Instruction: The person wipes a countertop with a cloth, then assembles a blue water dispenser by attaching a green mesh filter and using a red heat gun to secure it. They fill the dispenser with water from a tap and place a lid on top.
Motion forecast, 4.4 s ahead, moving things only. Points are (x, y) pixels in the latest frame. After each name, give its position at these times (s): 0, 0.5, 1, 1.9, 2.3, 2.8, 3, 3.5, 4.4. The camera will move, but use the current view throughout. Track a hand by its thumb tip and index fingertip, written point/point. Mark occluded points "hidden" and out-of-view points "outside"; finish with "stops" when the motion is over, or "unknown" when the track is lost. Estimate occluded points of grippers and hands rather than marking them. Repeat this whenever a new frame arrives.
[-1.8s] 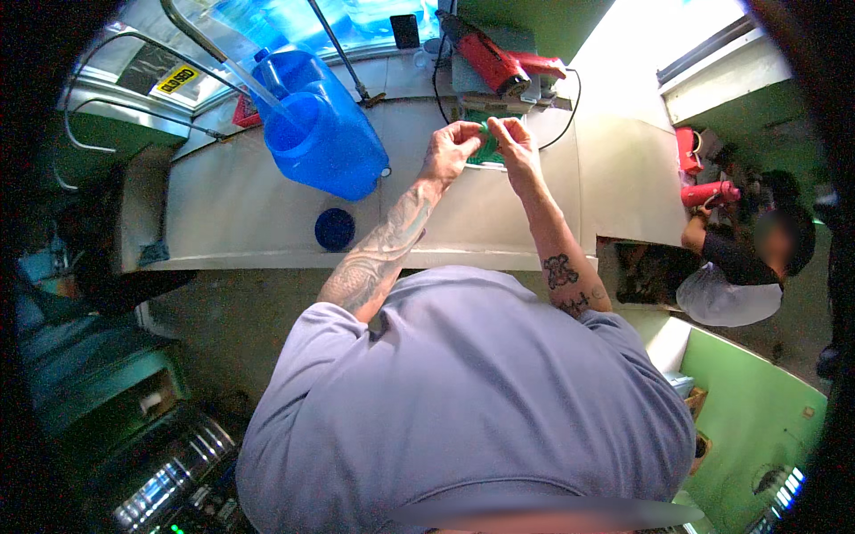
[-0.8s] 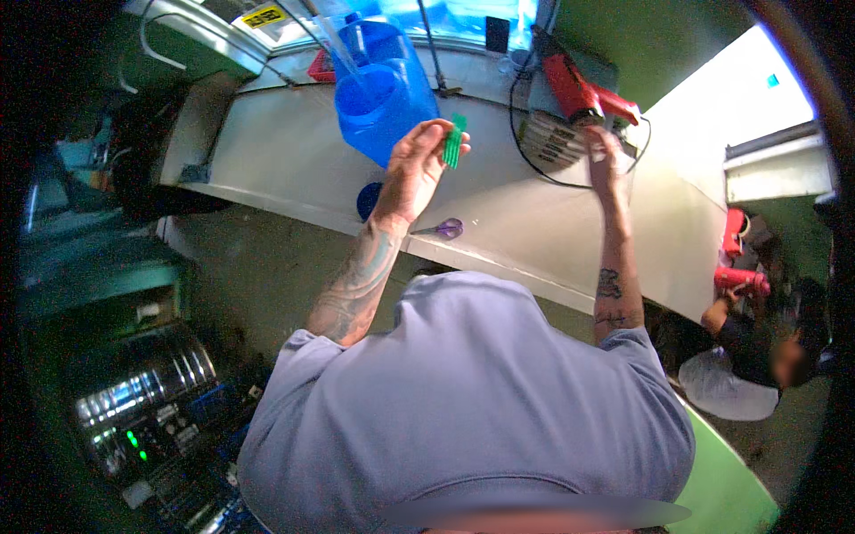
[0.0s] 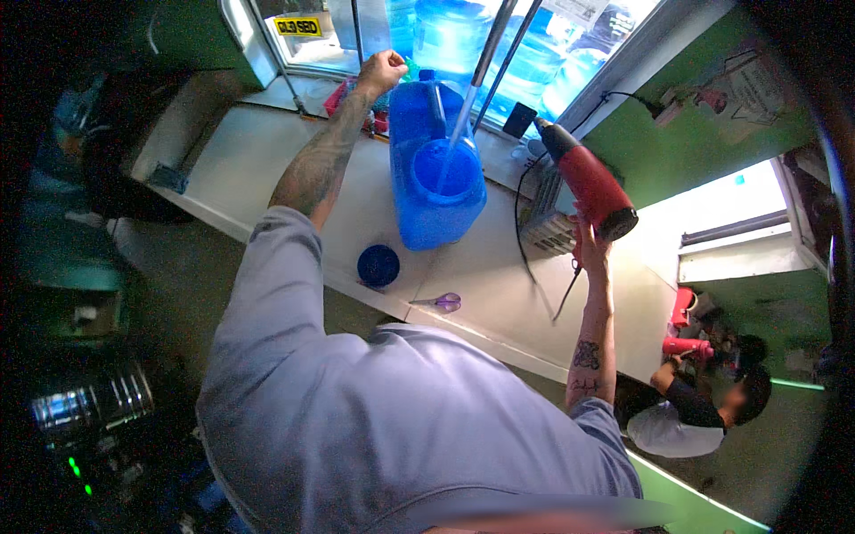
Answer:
red heat gun: (593, 187) (609, 182) (583, 139) (544, 114) (544, 114) (578, 186) (582, 199) (590, 200) (589, 198)
green plastic seal: (412, 69) (430, 69) stops
left hand: (406, 67)/(400, 62) (434, 69)/(433, 67) (436, 63)/(434, 60) (414, 67)/(398, 66) (423, 65)/(425, 66) (447, 70)/(435, 74) (450, 78)/(432, 74) (445, 74)/(448, 70) (300, 292)/(288, 292)
right hand: (578, 215)/(578, 209) (593, 212)/(591, 202) (575, 170)/(568, 167) (548, 133)/(534, 143) (549, 140)/(537, 144) (594, 220)/(598, 189) (599, 224)/(600, 195) (607, 223)/(609, 198) (489, 323)/(496, 312)

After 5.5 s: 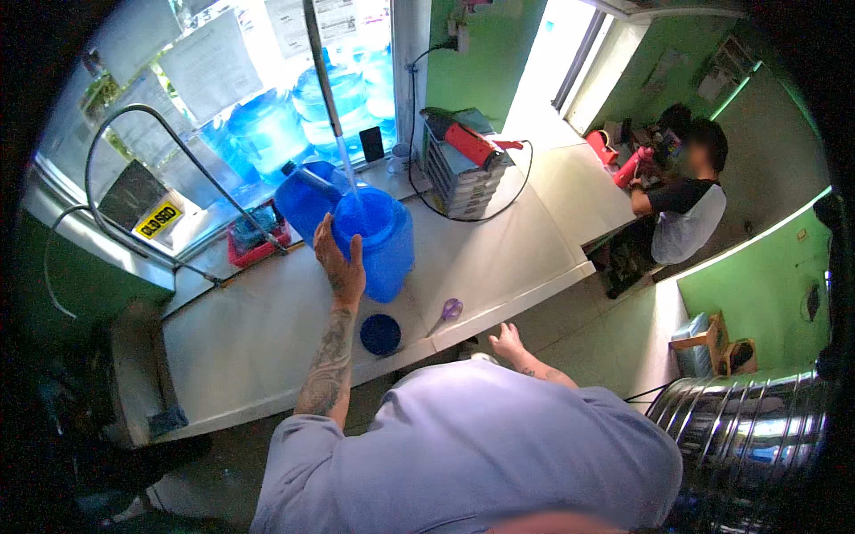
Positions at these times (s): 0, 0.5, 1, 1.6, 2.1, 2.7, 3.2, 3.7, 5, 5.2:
purple-handled scissors: (449, 312) (449, 312) (448, 314) (431, 325) stops
left hand: (361, 235)/(327, 216) (367, 226)/(337, 205) (367, 300)/(347, 291) (348, 347)/(330, 344) (312, 171)/(275, 170) (312, 186)/(269, 184) (320, 184)/(275, 183) (333, 176)/(284, 175) (229, 389)/(238, 388) (200, 378)/(212, 377)
right hand: (490, 339)/(505, 323) (500, 342)/(518, 331) (448, 323)/(451, 306) (504, 299)/(507, 274) (506, 316)/(502, 280) (475, 293)/(476, 268) (384, 221)/(372, 203) (426, 242)/(428, 228) (244, 301)/(243, 279) (245, 293)/(245, 274)

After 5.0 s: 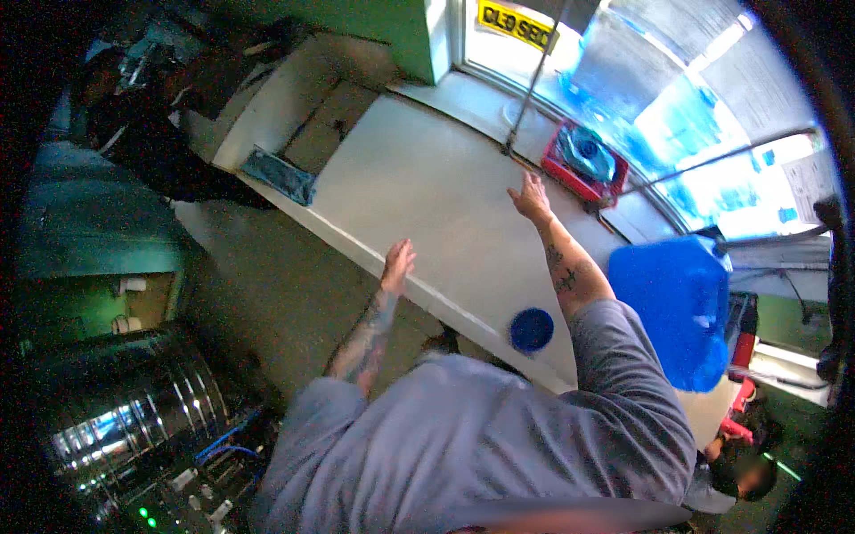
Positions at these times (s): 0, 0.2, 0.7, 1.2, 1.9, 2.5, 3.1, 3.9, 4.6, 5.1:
left hand: (406, 238)/(406, 238) (394, 203)/(397, 206) (415, 134)/(427, 138) (416, 135)/(425, 139) (406, 175)/(413, 167) (421, 189)/(414, 188) (715, 295)/(698, 243) (718, 305)/(696, 244) (707, 293)/(694, 241) (713, 295)/(693, 232)
right hand: (509, 190)/(527, 171) (509, 179)/(523, 163) (513, 172)/(525, 162) (452, 142)/(445, 151) (534, 209)/(530, 201) (593, 381)/(600, 376) (660, 337)/(654, 325) (650, 278)/(662, 264) (706, 320)/(694, 295) (704, 321)/(693, 297)

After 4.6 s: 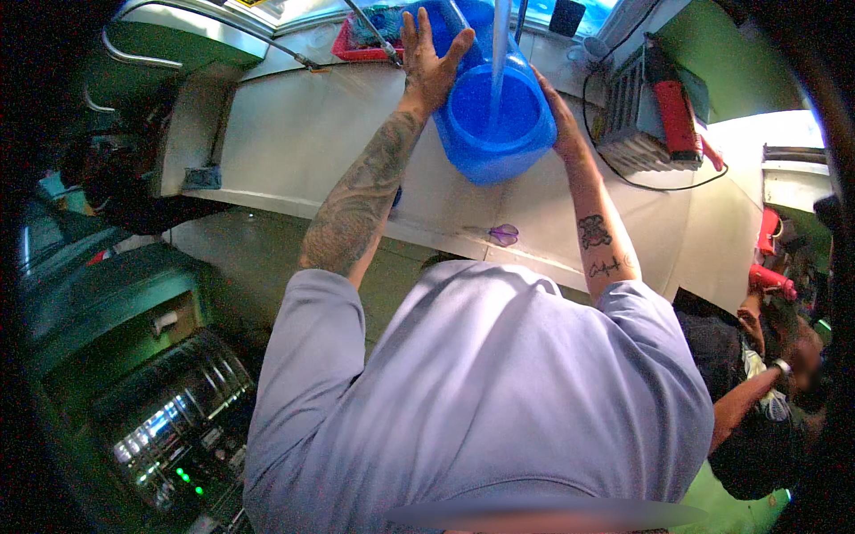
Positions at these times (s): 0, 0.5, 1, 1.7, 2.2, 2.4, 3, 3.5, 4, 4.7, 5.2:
brass tap lever: hidden hidden hidden hidden (534, 75) (529, 80) (532, 82) (553, 96) hidden hidden (537, 89)
left hand: (470, 42)/(417, 12) (472, 38)/(418, 6) (437, 36)/(411, 16) (457, 115)/(446, 79) (440, 112)/(435, 77) (439, 113)/(436, 78) (439, 116)/(437, 79) (448, 112)/(438, 77) (451, 145)/(437, 101) (412, 114)/(416, 77) (434, 100)/(443, 69)

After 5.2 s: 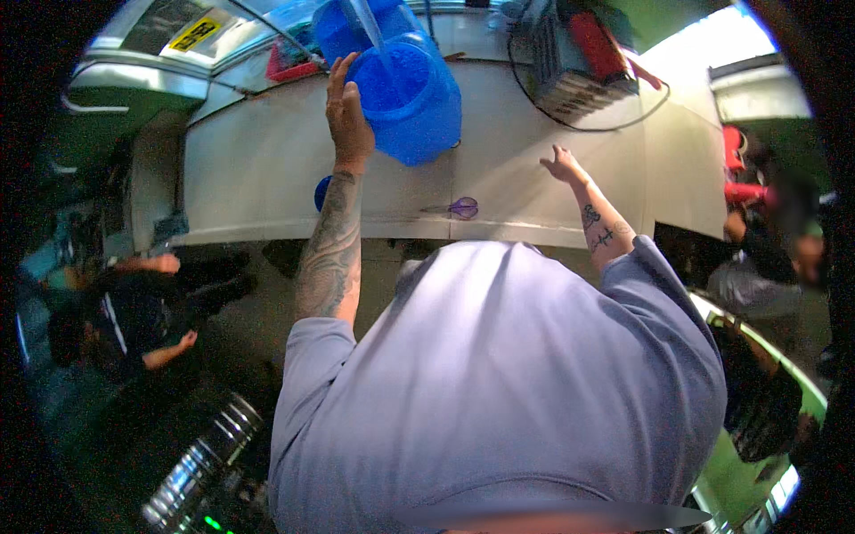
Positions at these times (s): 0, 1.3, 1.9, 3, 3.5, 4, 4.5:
right hand: (538, 162)/(554, 145) (432, 86)/(435, 48) (583, 236)/(575, 244) (573, 279)/(570, 275) (556, 263)/(551, 253) (569, 266)/(564, 256) (567, 263)/(559, 253)

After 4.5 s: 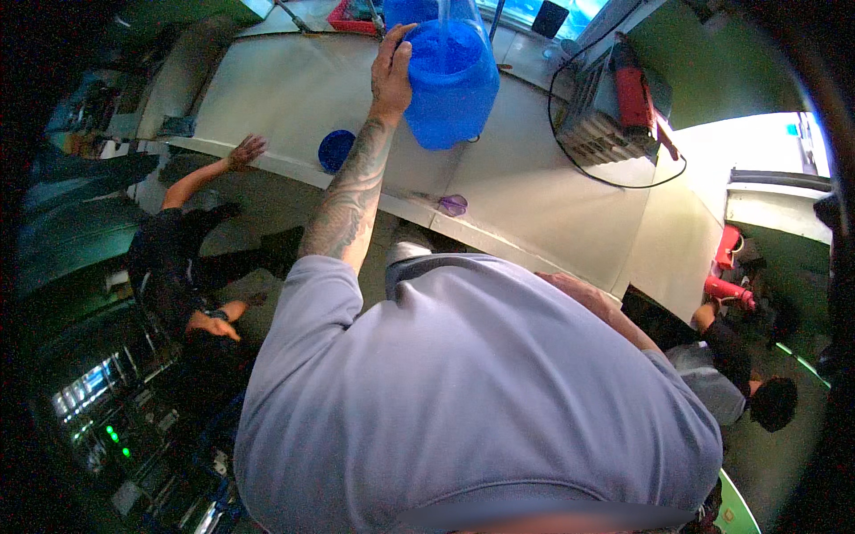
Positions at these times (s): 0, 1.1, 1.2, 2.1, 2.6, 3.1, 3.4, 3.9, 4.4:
left hand: (405, 45)/(413, 28) (405, 45)/(413, 27) (404, 46)/(414, 28) (405, 50)/(414, 32) (405, 48)/(413, 32) (402, 49)/(414, 32) (401, 48)/(413, 32) (478, 72)/(450, 36) (723, 359)/(760, 283)
right hand: (534, 289)/(529, 277) (551, 285)/(547, 274) (557, 247)/(559, 235) (499, 88)/(508, 66) (493, 85)/(504, 62) (502, 125)/(521, 106) (527, 210)/(550, 196) (519, 185)/(540, 172) (519, 224)/(540, 207)

